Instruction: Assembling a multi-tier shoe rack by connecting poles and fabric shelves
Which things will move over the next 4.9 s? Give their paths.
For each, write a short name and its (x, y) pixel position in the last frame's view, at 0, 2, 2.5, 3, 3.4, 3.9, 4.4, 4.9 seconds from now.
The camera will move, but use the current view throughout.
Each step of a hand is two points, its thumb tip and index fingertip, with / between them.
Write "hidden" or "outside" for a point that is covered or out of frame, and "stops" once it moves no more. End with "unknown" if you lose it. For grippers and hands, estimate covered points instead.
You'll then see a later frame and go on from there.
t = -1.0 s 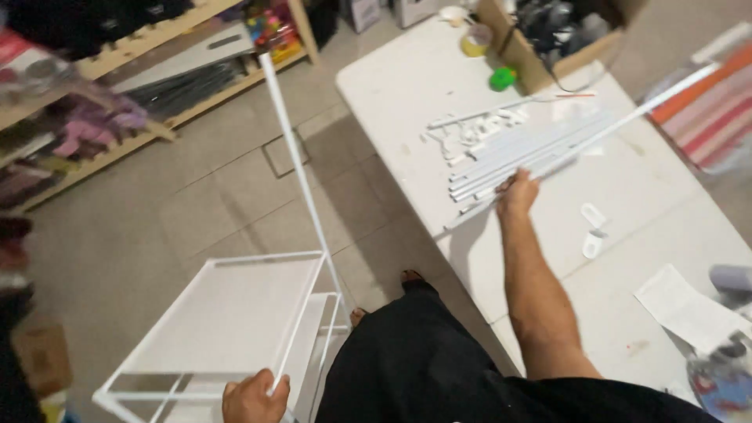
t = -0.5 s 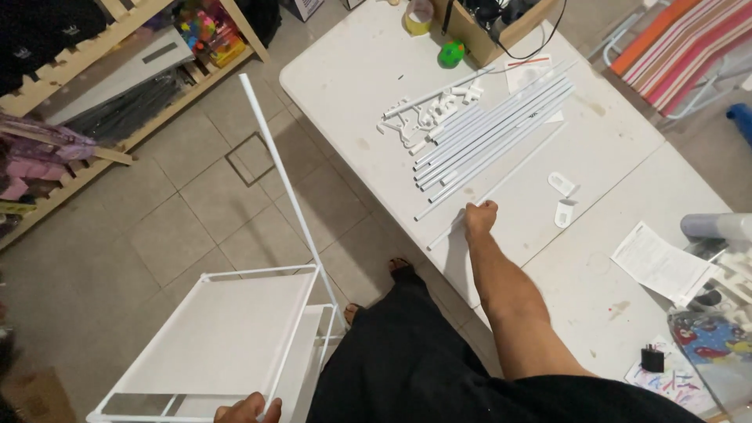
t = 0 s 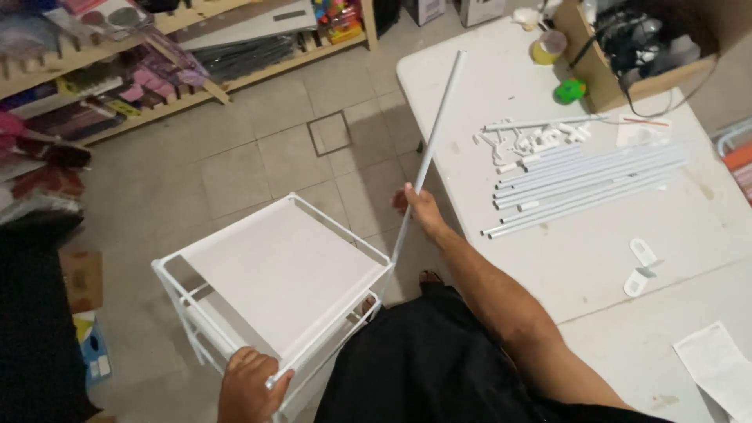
white tiered shoe rack frame: (282, 308) hidden hidden (307, 268) (298, 254) (282, 297) (247, 304) (261, 295)
white fabric shelf panel: (280, 280) hidden hidden (300, 249) (294, 216) (247, 232) (191, 293) (194, 285)
long white pole: (428, 155) (564, 245) (583, 198) (577, 192) stops
right hand: (406, 186)/(408, 192) (548, 250)/(566, 255) (553, 208)/(563, 200) (558, 216)/(579, 218) (497, 262)/(502, 257) (412, 239)/(389, 234) (256, 356)/(255, 364) (244, 375)/(259, 380)

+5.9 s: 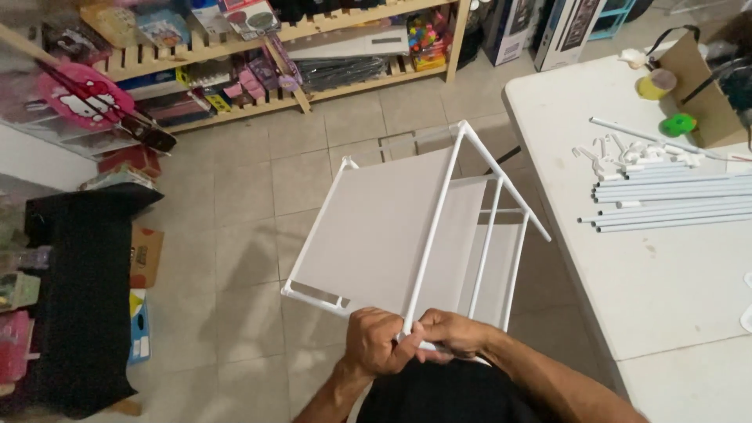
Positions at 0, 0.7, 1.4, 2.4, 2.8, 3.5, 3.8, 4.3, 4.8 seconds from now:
white tiered shoe rack frame: (429, 247) (423, 243) (400, 226) (366, 253) (370, 248) (365, 251) (359, 250) (345, 257) (344, 254)
white fabric shelf panel: (376, 233) (362, 232) (330, 205) (288, 197) (299, 234) (303, 237) (285, 252) (274, 256) (273, 252)
left hand: (418, 326)/(389, 343) (403, 343)/(378, 350) (360, 324)/(328, 336) (273, 264)/(263, 300) (325, 275)/(302, 309) (361, 309)/(337, 321) (373, 302)/(343, 324) (366, 305)/(341, 325) (366, 307)/(340, 326)
right hand: (412, 325)/(422, 360) (399, 332)/(418, 368) (374, 336)/(401, 352) (393, 330)/(404, 337) (390, 319)/(401, 327) (397, 326)/(408, 337) (415, 318)/(424, 325) stops

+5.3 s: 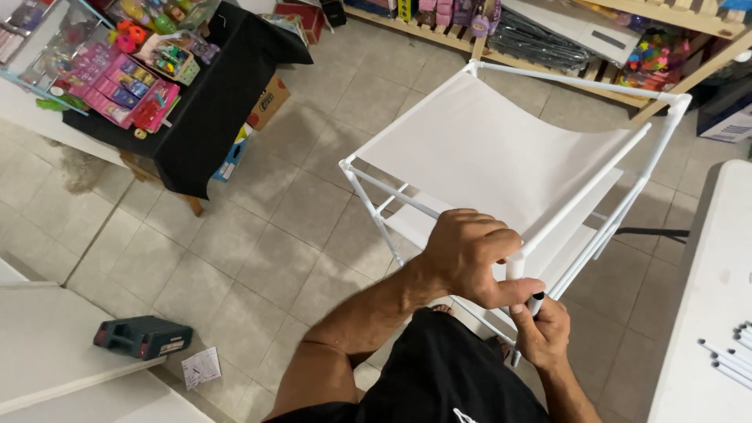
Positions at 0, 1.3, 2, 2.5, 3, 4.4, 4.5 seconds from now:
white tiered shoe rack frame: (511, 206) (530, 209) (579, 249) (619, 238) (597, 259) (578, 262) (566, 249)
white fabric shelf panel: (488, 159) (519, 160) (536, 170) (545, 164) (510, 191) (486, 203) (476, 198)
left hand: (545, 281)/(488, 263) (519, 321)/(464, 295) (435, 272)/(412, 259) (569, 293)/(584, 255) (521, 356)/(489, 328) (626, 136)/(602, 133) (629, 143)/(616, 135)
right hand: (517, 304)/(526, 323) (477, 345)/(482, 321) (749, 257)/(718, 275) (557, 275)/(551, 255) (519, 345)/(520, 359) (474, 361)/(469, 322) (518, 332)/(518, 300)

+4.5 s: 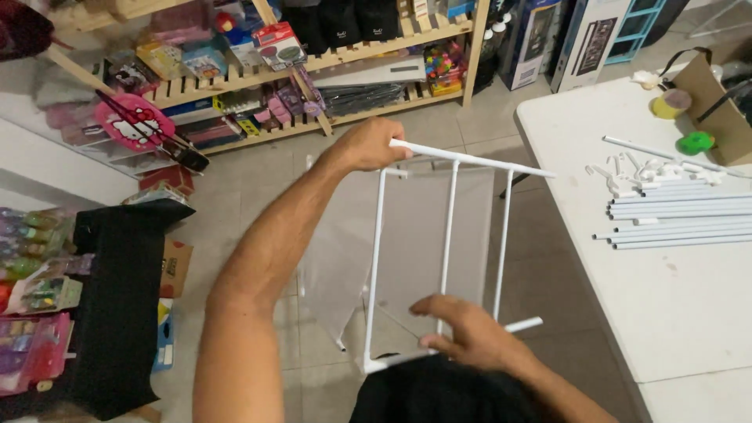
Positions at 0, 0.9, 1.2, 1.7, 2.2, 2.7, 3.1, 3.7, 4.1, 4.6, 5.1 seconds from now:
white tiered shoe rack frame: (429, 247) (416, 222) (425, 229) (435, 234) (411, 249) (421, 248) (455, 269) (422, 189) (415, 197) (422, 237) (439, 293)
white fabric shelf panel: (341, 253) (332, 215) (352, 216) (365, 219) (334, 232) (351, 243) (391, 284) (322, 291) (288, 249) (284, 272) (293, 290)
short white pole: hidden hidden hidden hidden hidden (438, 147) (447, 170) (403, 140) (401, 188) (426, 320) (428, 367)
left hand: (409, 153)/(399, 151) (433, 306)/(416, 300) (427, 336)/(418, 339) (428, 354)/(414, 356) (445, 385)/(404, 371) (441, 395)/(429, 389) (476, 415)/(444, 406) (353, 147)/(352, 132) (341, 190)/(342, 184) (395, 336)/(358, 330) (398, 387)/(366, 377)
right hand: (420, 340)/(414, 312) (428, 305)/(419, 317) (449, 343)/(464, 356) (442, 363)/(452, 378) (446, 375)/(446, 387) (458, 350)/(442, 345) (413, 179)/(420, 167) (379, 147)/(393, 147) (362, 179)/(381, 204) (389, 336)/(408, 328) (407, 385)/(410, 370)

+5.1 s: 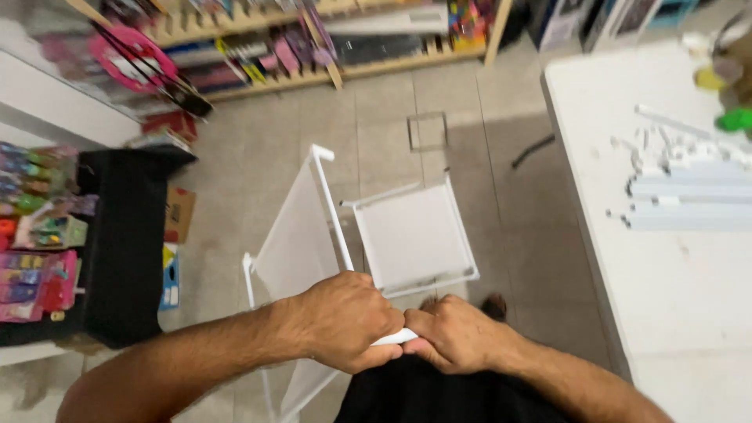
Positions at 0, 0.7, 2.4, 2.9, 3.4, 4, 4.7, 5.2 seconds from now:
white fabric shelf panel: (296, 247) (340, 263) (513, 178) (551, 171) (584, 165) (735, 357) outside outside
short white pole: (429, 333) (448, 349) (671, 311) (692, 230) hidden hidden hidden hidden
left hand: (397, 350)/(366, 338) (420, 363)/(391, 347) (390, 139)/(377, 168) unknown
right hand: (407, 349)/(410, 333) (427, 360)/(447, 349) (681, 304)/(669, 306) (714, 218)/(701, 222) (707, 258)/(682, 253) outside outside (615, 328)/(612, 323)

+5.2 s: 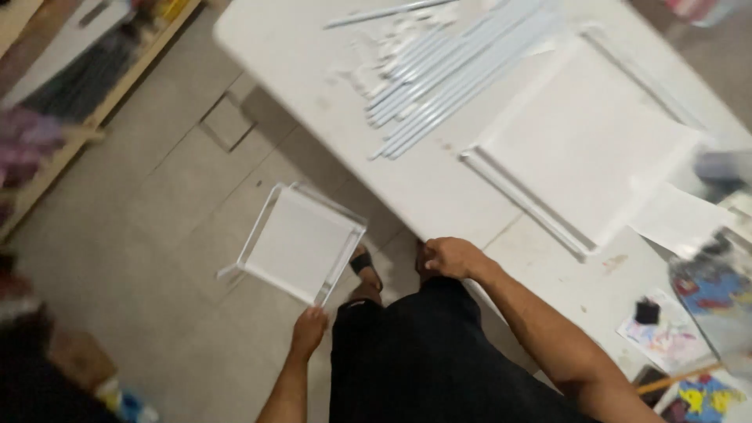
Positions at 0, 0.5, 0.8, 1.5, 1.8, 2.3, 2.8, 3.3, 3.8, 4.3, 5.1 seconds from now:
white tiered shoe rack frame: (300, 244) (300, 244) (288, 239) (267, 278) (209, 320) (122, 290) outside (0, 298) (78, 378) outside outside
left hand: (323, 313)/(325, 320) (333, 291)/(337, 294) (354, 262)/(347, 259) (280, 259)/(278, 262) (266, 318)/(261, 320) (138, 342)/(137, 332) outside outside outside outside outside
right hand: (428, 267)/(430, 257) (405, 318)/(411, 311) (406, 305)/(415, 309) (357, 251)/(366, 249) (300, 246)/(320, 257) (291, 245)/(284, 242) (375, 284)/(367, 281) (329, 274)/(331, 273) (280, 291)/(278, 269) (264, 283)/(255, 269) outside

